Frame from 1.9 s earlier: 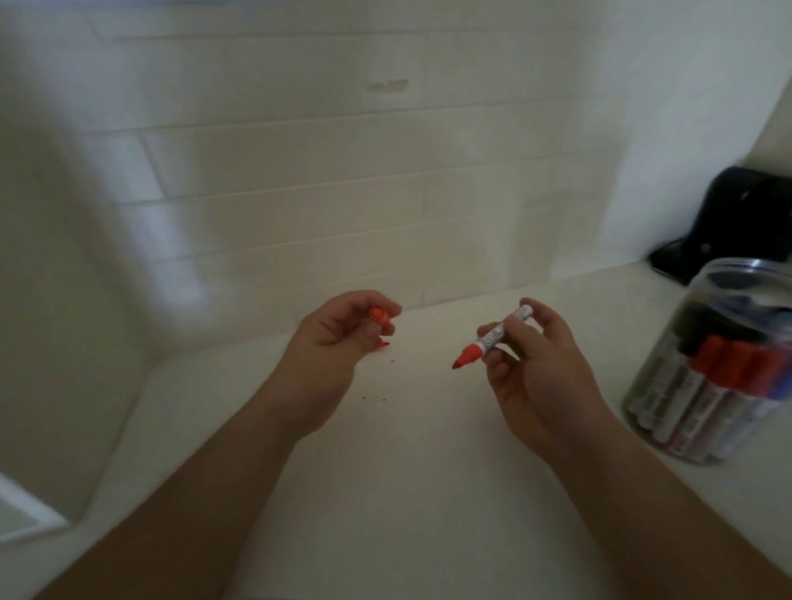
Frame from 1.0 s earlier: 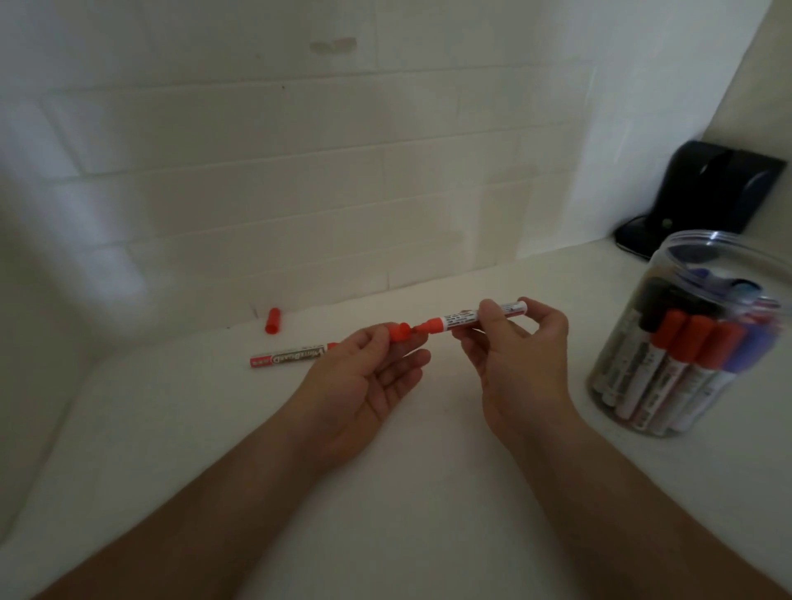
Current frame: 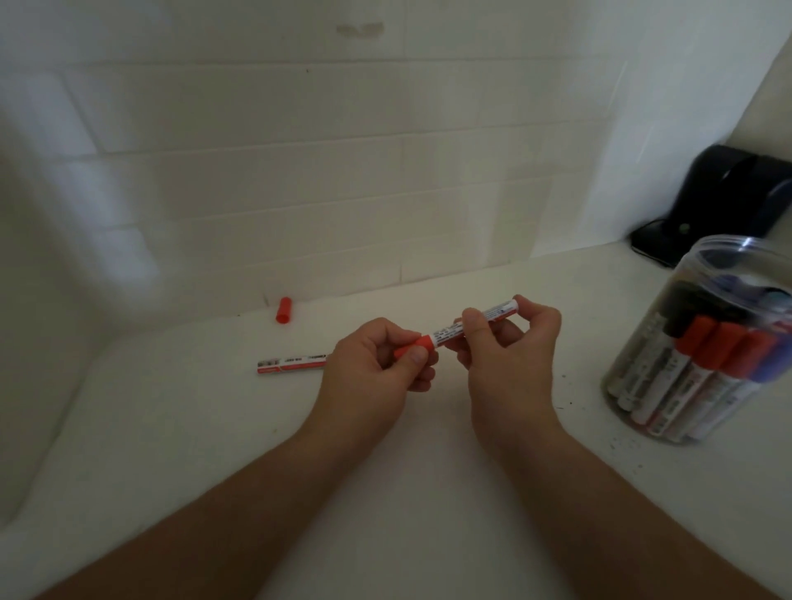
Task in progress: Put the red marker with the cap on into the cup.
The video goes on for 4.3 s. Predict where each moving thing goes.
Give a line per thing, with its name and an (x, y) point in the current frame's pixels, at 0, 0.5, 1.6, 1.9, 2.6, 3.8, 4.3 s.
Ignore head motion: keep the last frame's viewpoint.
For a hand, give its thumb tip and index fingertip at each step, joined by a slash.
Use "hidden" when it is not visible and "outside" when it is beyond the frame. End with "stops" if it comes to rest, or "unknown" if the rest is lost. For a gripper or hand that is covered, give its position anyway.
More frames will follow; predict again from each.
white-barreled red marker: (465, 325) hidden outside outside outside outside (755, 269)
red marker cap: (417, 346) (400, 326) outside outside outside outside outside
clear plastic cup of markers: (699, 343) (699, 343) (699, 343) (711, 346) (694, 333) (693, 346) (681, 327)
left hand: (419, 351)/(421, 344) (418, 337)/(410, 337) (705, 436)/(649, 295) (748, 406)/(699, 286) (699, 400)/(659, 284) (720, 363)/(652, 286) (720, 411)/(650, 280)
right hand: (473, 307)/(508, 297) (420, 346)/(420, 321) outside outside outside outside outside

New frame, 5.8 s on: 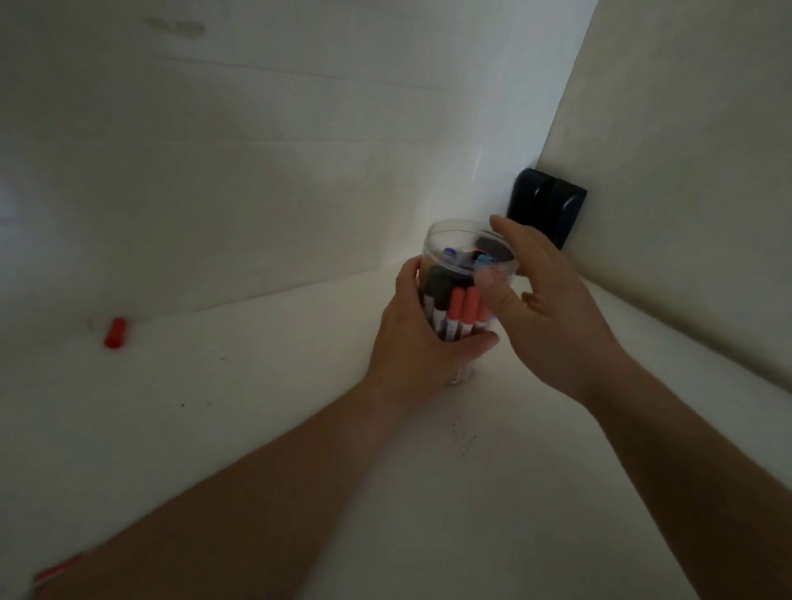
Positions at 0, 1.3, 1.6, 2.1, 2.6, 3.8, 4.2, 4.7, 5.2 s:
white-barreled red marker: (56, 572) (334, 328) (347, 298) (349, 295) (331, 309) (585, 143) (536, 201) (500, 249) (524, 251)
red marker cap: (116, 333) (234, 308) (255, 305) (281, 316) (275, 308) (616, 49) (584, 146) (549, 250) (572, 260)
left hand: (495, 336)/(434, 264) (228, 299)/(241, 287) (255, 301)/(267, 310) (277, 307)/(288, 309) (273, 304)/(270, 300) (495, 324)/(411, 217) (513, 338)/(452, 262) (479, 345)/(416, 266) (482, 334)/(418, 260)
right hand: (483, 267)/(493, 218) (343, 318)/(362, 287) (363, 294)/(400, 270) (358, 292)/(398, 264) (368, 292)/(363, 300) (589, 109)/outside (529, 189)/(585, 120) (503, 257)/(518, 244) (524, 265)/(572, 249)

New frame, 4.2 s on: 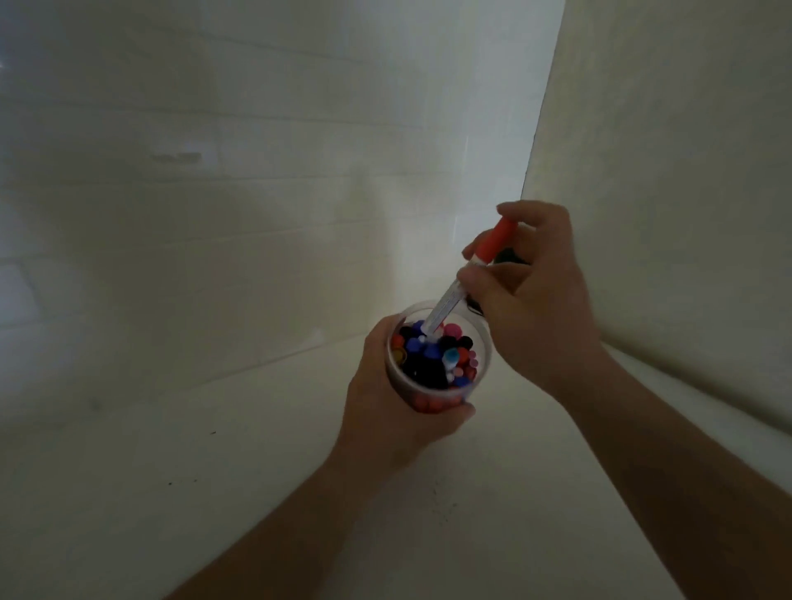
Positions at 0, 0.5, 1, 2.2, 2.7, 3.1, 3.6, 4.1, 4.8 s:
white-barreled red marker: (460, 287) (434, 331) (455, 330) (466, 384) (468, 338) (541, 278) (539, 277) (492, 326) (492, 361)
red marker cap: (495, 240) (478, 328) (500, 335) (488, 358) (482, 270) (608, 242) (616, 239) (553, 277) (558, 332)
clear plastic cup of markers: (437, 359) (421, 370) (420, 366) (437, 380) (428, 419) (430, 433) (421, 423) (390, 428) (422, 427)
left hand: (476, 403)/(422, 330) (451, 409)/(390, 334) (446, 400)/(389, 330) (454, 417)/(404, 340) (439, 414)/(406, 337) (432, 365)/(444, 404) (434, 374)/(423, 330) (448, 426)/(436, 325) (418, 523)/(403, 362)
right hand: (469, 269)/(499, 216) (446, 332)/(461, 319) (471, 336)/(498, 325) (474, 366)/(486, 348) (462, 295)/(486, 249) (571, 255)/(612, 232) (580, 249)/(620, 231) (519, 294)/(549, 261) (521, 336)/(560, 316)

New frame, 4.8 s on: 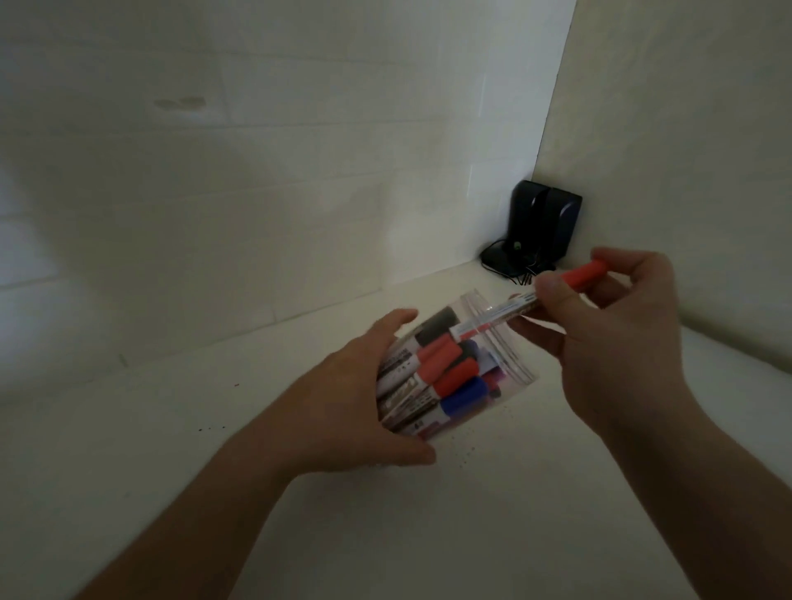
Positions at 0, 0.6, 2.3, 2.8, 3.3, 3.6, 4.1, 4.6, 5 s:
white-barreled red marker: (514, 307) (494, 342) hidden hidden (399, 352) (446, 320) (423, 341) (396, 317) hidden
red marker cap: (584, 275) (556, 280) hidden hidden (479, 374) (494, 319) (495, 369) (422, 279) (387, 294)
clear plastic cup of markers: (443, 371) (434, 373) (408, 372) (397, 367) (391, 369) (405, 359) (393, 362) (408, 366) (402, 358)
left hand: (440, 461)/(422, 310) (418, 458)/(409, 328) (426, 395)/(374, 321) (412, 424)/(388, 317) (411, 410)/(374, 306) (419, 418)/(374, 321) (414, 412)/(382, 308) (436, 423)/(387, 323) (437, 431)/(382, 316)
right hand: (545, 280)/(587, 258) (512, 305)/(567, 254) unknown

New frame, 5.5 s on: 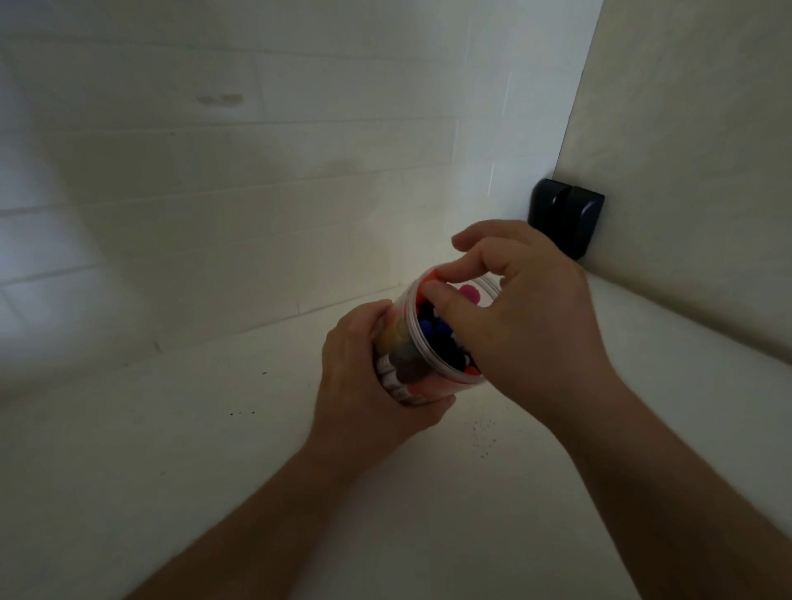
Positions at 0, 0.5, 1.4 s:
red marker cap: (427, 283) (423, 276) (417, 267)
clear plastic cup of markers: (427, 339) (419, 332) (438, 312)
left hand: (453, 400)/(392, 310) (450, 394)/(384, 304) (450, 374)/(419, 303)
right hand: (427, 281)/(441, 282) (436, 295)/(397, 290) (411, 341)/(443, 289)

